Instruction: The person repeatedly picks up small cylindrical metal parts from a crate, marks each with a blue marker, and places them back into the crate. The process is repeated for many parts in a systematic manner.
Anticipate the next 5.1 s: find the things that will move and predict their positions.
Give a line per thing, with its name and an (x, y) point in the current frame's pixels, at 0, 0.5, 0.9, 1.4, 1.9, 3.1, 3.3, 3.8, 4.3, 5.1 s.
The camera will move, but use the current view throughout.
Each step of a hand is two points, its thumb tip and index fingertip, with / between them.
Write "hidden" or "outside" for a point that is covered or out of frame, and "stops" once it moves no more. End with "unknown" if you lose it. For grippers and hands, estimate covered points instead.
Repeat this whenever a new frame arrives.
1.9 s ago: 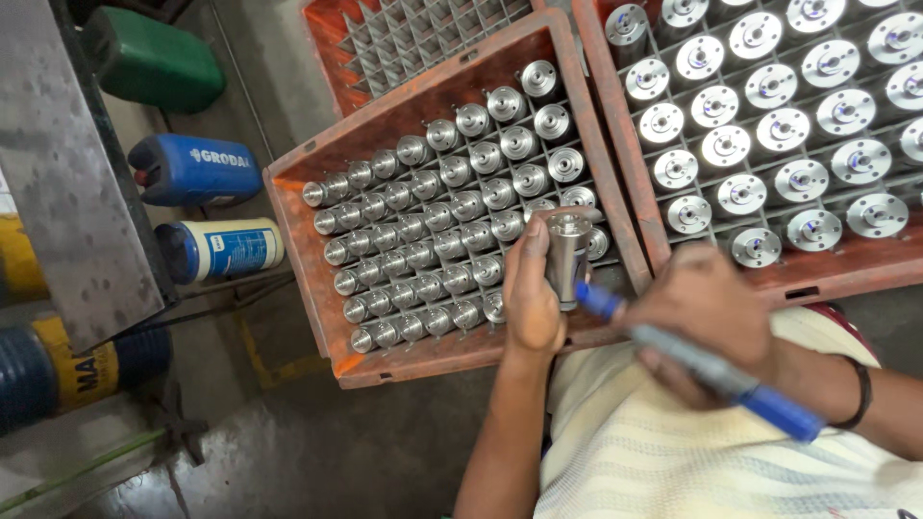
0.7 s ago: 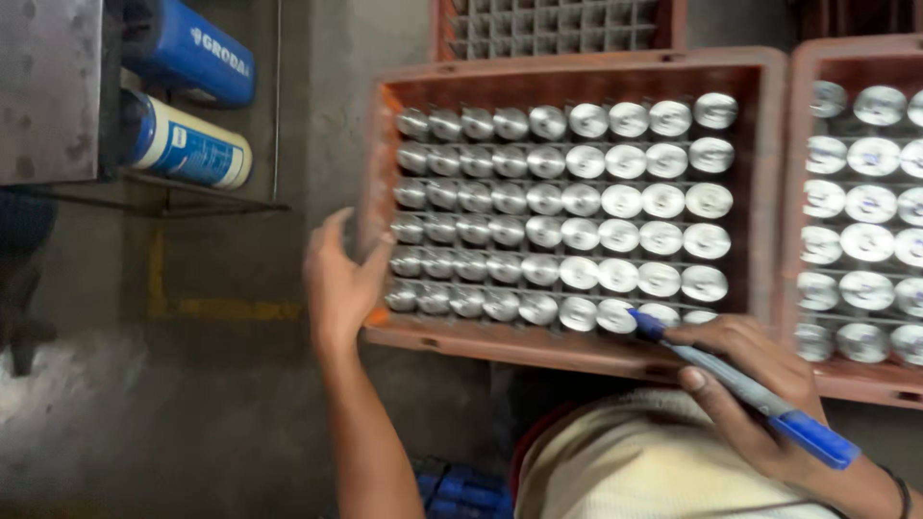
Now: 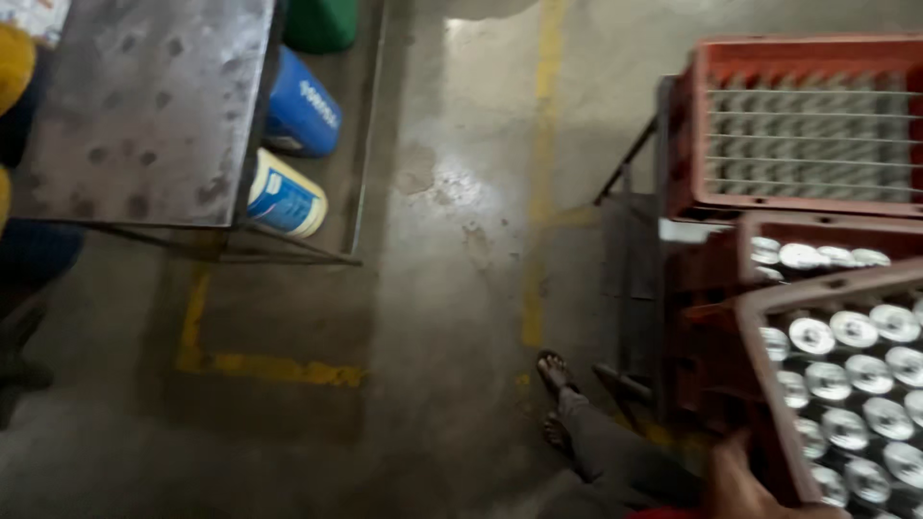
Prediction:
blue marker pen: hidden hidden hidden (300, 94) (146, 34) outside outside outside outside outside
red crate of small metal cylinders: (858, 396) (712, 253) (525, 160) (185, 96) (81, 112) hidden hidden outside stops
steel cylinder: hidden hidden hidden hidden hidden (846, 423) (846, 423) (846, 423) (847, 417) outside
left hand: (807, 453)/(743, 411) (647, 306)/(658, 303) (526, 220)/(522, 227) (289, 158)/(279, 166) (207, 238)/(202, 250) (766, 345)/(759, 334) (744, 395)/(743, 381) (692, 414)/(667, 391) (708, 411)/(690, 389) (776, 394)/(812, 398)
right hand: (762, 382)/(777, 358) (578, 278)/(590, 257) (487, 181)/(502, 163) (263, 78)/(275, 56) (123, 41)/(116, 16) outside outside outside outside outside

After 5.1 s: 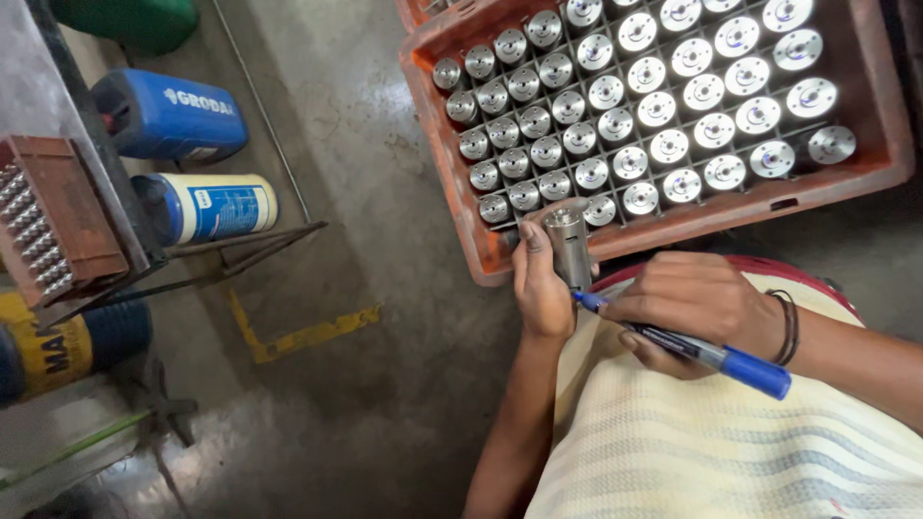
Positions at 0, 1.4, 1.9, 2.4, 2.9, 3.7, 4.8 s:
blue marker pen: (684, 345) (655, 312) (657, 317) (679, 267) (666, 288) (704, 278) (686, 292)
steel cylinder: (570, 249) hidden hidden hidden hidden hidden (499, 241)
steel cylinder: (495, 209) (534, 239) (537, 244) hidden hidden hidden hidden
steel cylinder: hidden hidden hidden hidden (544, 227) (513, 207) hidden
left hand: (524, 220)/(573, 203) (500, 217)/(534, 201) (515, 228)/(526, 213) (530, 215)/(497, 195) (507, 198)/(550, 190) (529, 213)/(512, 189) (537, 185)/(578, 178)
right hand: (630, 313)/(615, 294) (613, 308)/(597, 288) (616, 309)/(599, 280) (643, 268)/(635, 229) (615, 290)/(608, 273) (658, 268)/(646, 240) (636, 289)/(628, 267)

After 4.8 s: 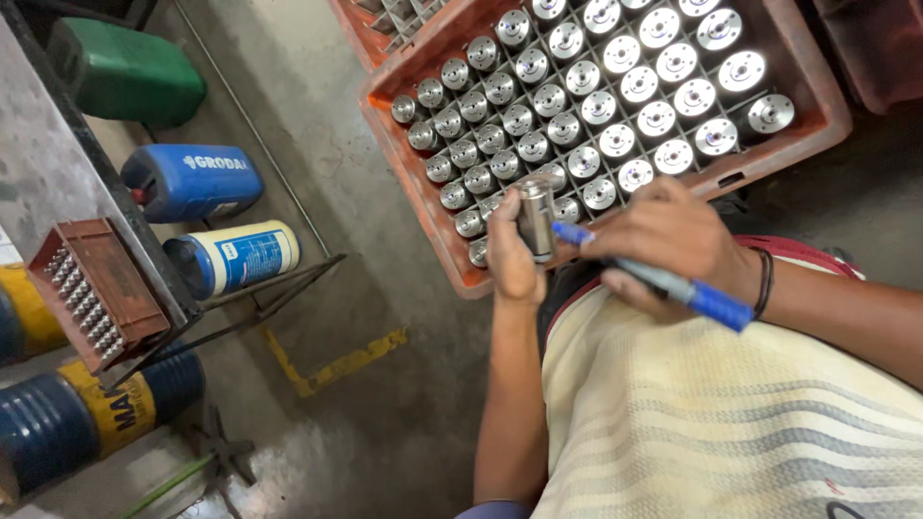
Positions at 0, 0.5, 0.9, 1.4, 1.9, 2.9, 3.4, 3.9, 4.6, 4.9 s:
blue marker pen: (653, 277) (659, 281) (704, 245) (728, 241) (690, 261) (714, 269) (695, 282) (768, 233) (740, 244) (717, 275)
steel cylinder: (538, 219) (544, 222) (518, 201) hidden hidden hidden hidden hidden hidden hidden
steel cylinder: hidden hidden hidden (522, 184) (571, 202) hidden hidden hidden hidden hidden
steel cylinder: hidden hidden hidden hidden hidden (554, 164) (591, 187) (568, 171) hidden hidden
left hand: (508, 194)/(547, 180) (533, 196)/(535, 183) (537, 205)/(510, 178) (517, 182)/(516, 150) (558, 168)/(573, 161) (547, 159)/(550, 132) (595, 158)/(592, 147) (588, 177)/(563, 144) (592, 129)/(622, 136) (622, 144)/(617, 132)
right hand: (606, 280)/(595, 260) (616, 277)/(600, 255) (653, 237)/(644, 211) (662, 235)/(652, 211) (640, 258)/(628, 235) (666, 250)/(657, 227) (660, 259)/(651, 243) (713, 219)/(708, 192) (678, 239)/(671, 217) (680, 252)/(670, 230)

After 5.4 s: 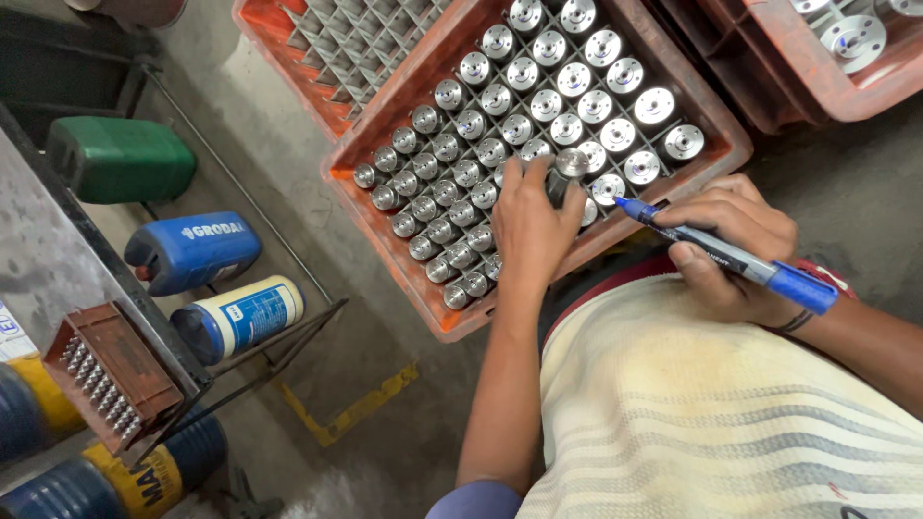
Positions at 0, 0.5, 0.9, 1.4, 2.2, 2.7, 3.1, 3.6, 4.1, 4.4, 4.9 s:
blue marker pen: (725, 255) (750, 245) (759, 241) (708, 265) (751, 250) (729, 269) (714, 262) (752, 258) (737, 258) (690, 263) (676, 292)
steel cylinder: hidden hidden hidden (586, 185) (580, 166) hidden hidden hidden hidden hidden hidden
steel cylinder: hidden hidden hidden hidden hidden (579, 185) (587, 189) (608, 196) stops
steel cylinder: hidden hidden hidden hidden hidden hidden hidden hidden (558, 214) (576, 192) (573, 206)
left hand: (581, 182)/(552, 156) (599, 179)/(563, 150) (607, 167)/(563, 156) (564, 151)/(603, 150) (591, 170)/(570, 147) (576, 178)/(587, 150) (563, 159)/(595, 157) (589, 174)/(586, 173) (576, 217)/(557, 193) (562, 175)/(585, 177) (569, 185)/(574, 178)
right hand: (675, 243)/(666, 215) (693, 235)/(686, 206) (705, 229)/(699, 205) (655, 265)/(645, 244) (693, 237)/(690, 208) (679, 249)/(671, 227) (654, 266)/(642, 246) (696, 249)/(689, 220) (677, 253)/(669, 228) (639, 262)/(629, 238) (640, 278)/(628, 256)

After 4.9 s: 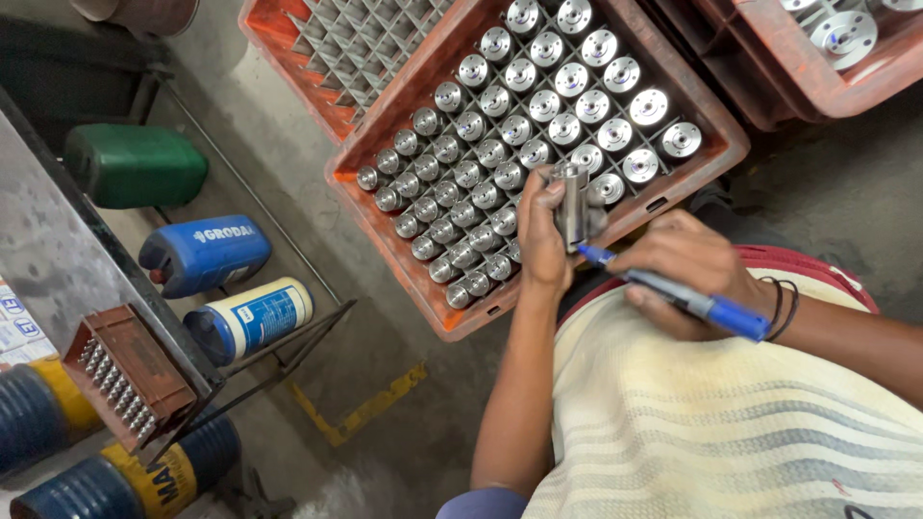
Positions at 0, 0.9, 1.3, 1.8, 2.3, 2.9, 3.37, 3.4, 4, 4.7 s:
blue marker pen: (674, 291) (657, 273) (658, 286) (676, 269) (666, 263) (619, 299) (622, 310) (625, 311) (642, 272) (608, 311)
steel cylinder: hidden (552, 214) (548, 222) (488, 243) hidden hidden hidden hidden hidden hidden
steel cylinder: hidden hidden hidden hidden (502, 248) (530, 232) (526, 245) (524, 246) hidden hidden
steel cylinder: hidden hidden hidden hidden hidden hidden hidden hidden (490, 272) (514, 250)
left hand: (568, 185)/(574, 178) (520, 185)/(557, 178) (543, 191)/(539, 181) (513, 231)/(501, 223) (538, 246)/(497, 243) (499, 212)/(534, 198) (514, 224)/(520, 214) (515, 226)/(523, 218) (500, 271)/(473, 263) (503, 224)/(500, 215)
right hand: (638, 277)/(626, 256) (608, 279)/(600, 261) (613, 283)/(601, 264) (633, 266)/(623, 242) (621, 260)/(606, 238) (582, 293)/(568, 276) (585, 301)/(574, 283) (585, 305)/(575, 287) (600, 274)/(586, 252) (572, 306)/(559, 290)

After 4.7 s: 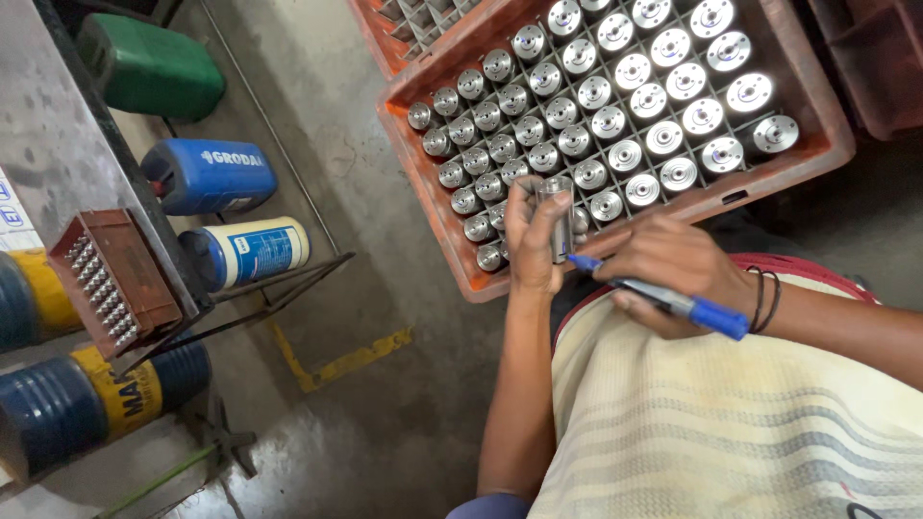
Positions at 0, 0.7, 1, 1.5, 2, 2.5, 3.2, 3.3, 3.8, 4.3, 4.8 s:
blue marker pen: (658, 296) (674, 266) (649, 300) (634, 306) (655, 273) (648, 281) (630, 286) (629, 291) (649, 262) (634, 273) (634, 283)
steel cylinder: hidden (512, 246) (488, 239) (534, 238) (495, 259) hidden hidden hidden hidden hidden hidden
steel cylinder: hidden hidden hidden hidden hidden (438, 212) (525, 228) (506, 229) hidden hidden hidden
left hand: (555, 191)/(552, 182) (527, 253)/(494, 243) (461, 229)/(485, 202) (525, 210)/(526, 199) (508, 253)/(499, 238) (431, 226)/(428, 187) (509, 208)/(518, 198) (484, 202)/(497, 190) (501, 196)/(467, 185) (506, 177)/(541, 163) (497, 184)/(515, 172)
right hand: (619, 284)/(609, 266) (632, 263)/(623, 240) (605, 287)/(594, 269) (600, 292)/(588, 279) (615, 271)/(603, 248) (606, 277)/(593, 256) (594, 282)/(579, 262) (594, 288)/(579, 268) (611, 262)/(599, 240) (595, 266)/(587, 247) (604, 279)/(589, 259)

